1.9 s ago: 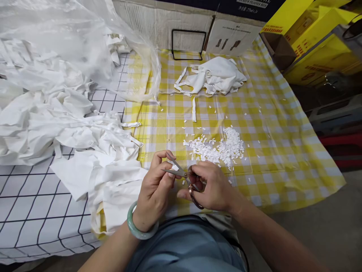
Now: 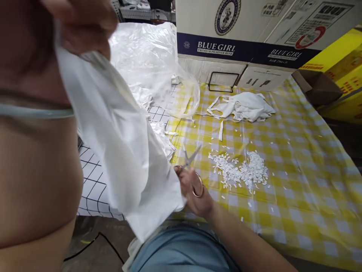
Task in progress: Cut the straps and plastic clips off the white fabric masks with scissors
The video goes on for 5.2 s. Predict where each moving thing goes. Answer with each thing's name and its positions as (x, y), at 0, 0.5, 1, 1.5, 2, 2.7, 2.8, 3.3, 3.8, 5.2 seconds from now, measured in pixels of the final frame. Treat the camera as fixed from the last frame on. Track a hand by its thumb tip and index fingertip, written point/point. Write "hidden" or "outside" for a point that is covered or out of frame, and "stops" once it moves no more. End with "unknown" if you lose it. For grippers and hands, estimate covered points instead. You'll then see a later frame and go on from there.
metal scissors: (190, 169) (232, 171) (176, 168) (195, 158) (210, 183) (207, 185) (208, 186) (208, 185) (234, 185) (202, 154)
white fabric mask: (133, 155) (191, 159) (184, 145) (182, 151) (187, 158) (187, 157) (187, 158) (187, 158) (187, 158) (234, 104)
right hand: (186, 169)/(169, 177) (210, 176)/(216, 176) (174, 172)/(179, 164) (175, 163)/(179, 161) (197, 189)/(210, 186) (199, 195)/(213, 194) (198, 194)/(213, 194) (199, 193)/(215, 195) (223, 190)/(235, 197) (189, 162)/(198, 159)

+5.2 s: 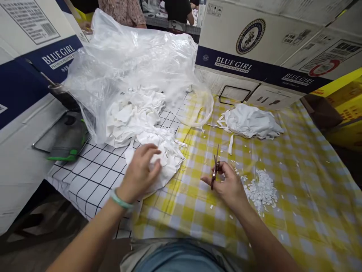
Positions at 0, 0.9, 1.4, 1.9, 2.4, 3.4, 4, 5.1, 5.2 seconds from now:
metal scissors: (215, 168) (227, 202) (294, 229) (253, 195) (198, 195) (185, 167) (222, 196) (223, 206) (223, 205)
white fabric mask: (164, 159) (183, 176) (204, 196) (201, 175) (199, 177) (196, 188) (198, 214) (184, 191) (183, 191)
left hand: (166, 162)/(168, 155) (175, 172)/(176, 163) (152, 157)/(164, 144) (166, 172)/(173, 171) (171, 174)/(173, 177) (178, 197)/(185, 206) (206, 180)/(210, 196) (216, 190)/(220, 205) (216, 190)/(221, 205)
right hand: (202, 175)/(211, 172) (209, 204)/(219, 202) (251, 223)/(264, 228) (235, 198)/(246, 197) (188, 198)/(195, 188) (168, 180)/(176, 174) (206, 204)/(217, 196) (213, 216)/(229, 214) (213, 216)/(230, 214)

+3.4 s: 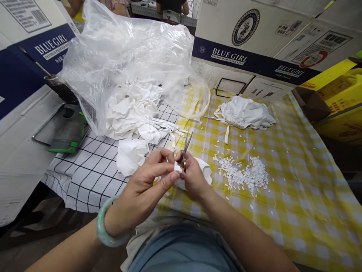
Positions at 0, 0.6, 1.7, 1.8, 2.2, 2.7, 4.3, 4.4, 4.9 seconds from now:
metal scissors: (184, 153) (219, 178) (220, 187) (220, 187) (218, 186) (220, 186) (229, 152) (240, 144) (210, 198)
white fabric mask: (195, 171) (207, 189) (197, 170) (197, 170) (196, 169) (197, 168) (181, 147) (188, 148) (176, 139)
left hand: (180, 173)/(186, 182) (205, 162)/(208, 176) (214, 172)/(217, 184) (214, 173)/(218, 184) (214, 174)/(220, 184) (214, 175)/(222, 182) (89, 46)/(134, 94) (152, 96)/(149, 116) (176, 141)/(191, 145)
right hand: (170, 163)/(177, 160) (204, 184)/(214, 178) (211, 196)/(225, 193) (211, 195)/(226, 194) (212, 196)/(226, 195) (212, 195)/(228, 196) (213, 157)/(214, 161) (222, 149)/(222, 153) (192, 211)/(198, 207)

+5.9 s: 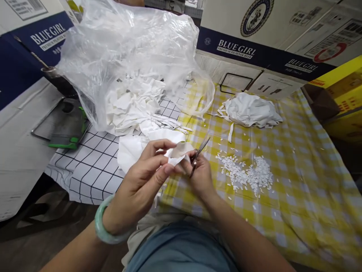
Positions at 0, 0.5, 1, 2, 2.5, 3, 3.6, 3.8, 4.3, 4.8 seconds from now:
metal scissors: (197, 154) (212, 181) (213, 183) (214, 184) (250, 193) (189, 156) (232, 136) (213, 151) (181, 124) (179, 226)
white fabric mask: (170, 145) (165, 155) (167, 157) (167, 157) (172, 163) (170, 160) (253, 109) stops
white fabric mask: (131, 152) (131, 152) (131, 152) (131, 152) (131, 152) (131, 152) (131, 152) (131, 152) (154, 134) (175, 156)
left hand: (175, 165)/(183, 173) (201, 167)/(204, 179) (205, 170)/(207, 183) (211, 173)/(217, 183) (230, 174)/(229, 188) (183, 161)/(186, 142) (246, 138)/(243, 127) (218, 155)/(219, 142) (154, 132)/(158, 134) (166, 144)/(173, 141)
right hand: (178, 158)/(184, 159) (201, 196)/(215, 190) (203, 195)/(220, 193) (206, 194)/(221, 195) (236, 194)/(243, 201) (189, 163)/(192, 158) (233, 145)/(230, 145) (209, 155)/(209, 156) (161, 133)/(173, 122) (181, 218)/(186, 208)

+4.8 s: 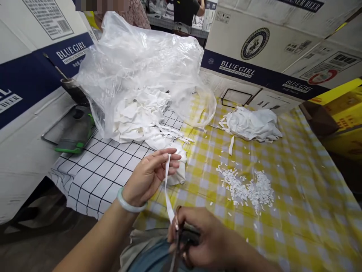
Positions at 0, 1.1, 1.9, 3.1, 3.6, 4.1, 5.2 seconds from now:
metal scissors: (178, 242) (217, 175) (217, 196) (222, 199) (266, 190) hidden (201, 156)
white fabric mask: (176, 166) (189, 170) (181, 163) (183, 165) (188, 170) (166, 175) (185, 174)
left hand: (169, 155)/(175, 152) (202, 168)/(205, 175) (212, 179)/(214, 192) (222, 186)/(223, 199) (223, 194)/(219, 214) unknown
right hand: (180, 234)/(186, 222) (201, 180)/(210, 179) (208, 206)/(222, 202) (215, 205)/(230, 212) (252, 192)/(245, 191) (187, 151)/(164, 161) (185, 165)/(193, 160)

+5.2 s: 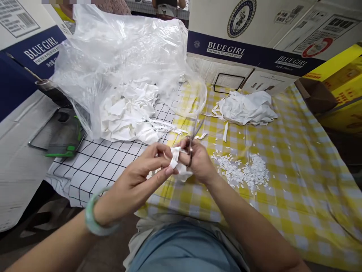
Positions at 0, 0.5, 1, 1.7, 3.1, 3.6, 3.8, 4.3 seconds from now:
metal scissors: (191, 145) (213, 178) (203, 159) (208, 183) (205, 186) (207, 186) (218, 190) (220, 168)
white fabric mask: (179, 165) (179, 163) (188, 168) (179, 165) (180, 164) (181, 163) (187, 165) (181, 179)
left hand: (174, 167)/(178, 176) (197, 173)/(204, 180) (189, 173)/(196, 179) (197, 172)/(202, 183) (199, 176)/(206, 186) (201, 176)/(206, 186) (214, 179)/(215, 190) (177, 181)/(173, 184)
right hand: (174, 155)/(183, 150) (200, 188)/(207, 179) (185, 168)/(191, 163) (196, 197)/(212, 191) (196, 197)/(212, 195) (198, 195)/(214, 198) (207, 195)/(223, 204) (208, 179)/(214, 168)

